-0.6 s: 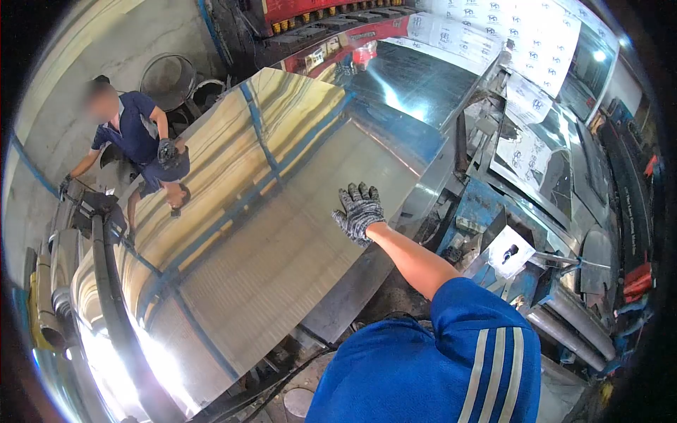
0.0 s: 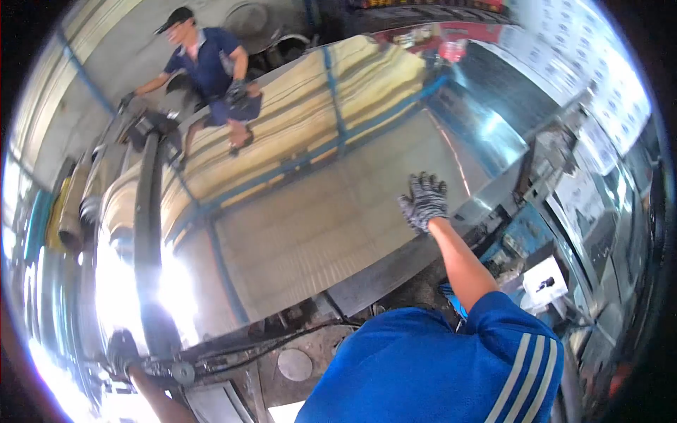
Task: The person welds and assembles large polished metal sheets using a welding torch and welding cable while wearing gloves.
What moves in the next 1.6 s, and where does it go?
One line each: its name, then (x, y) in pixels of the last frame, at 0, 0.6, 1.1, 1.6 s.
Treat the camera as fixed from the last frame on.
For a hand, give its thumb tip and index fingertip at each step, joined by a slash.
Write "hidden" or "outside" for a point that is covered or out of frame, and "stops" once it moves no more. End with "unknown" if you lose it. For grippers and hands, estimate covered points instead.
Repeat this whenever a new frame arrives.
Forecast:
large polished metal sheet: (301, 196) (243, 230) (217, 259) (213, 259)
right hand: (402, 195)/(415, 174) (411, 189)/(425, 170) (419, 185)/(433, 174) (435, 171)/(448, 156)

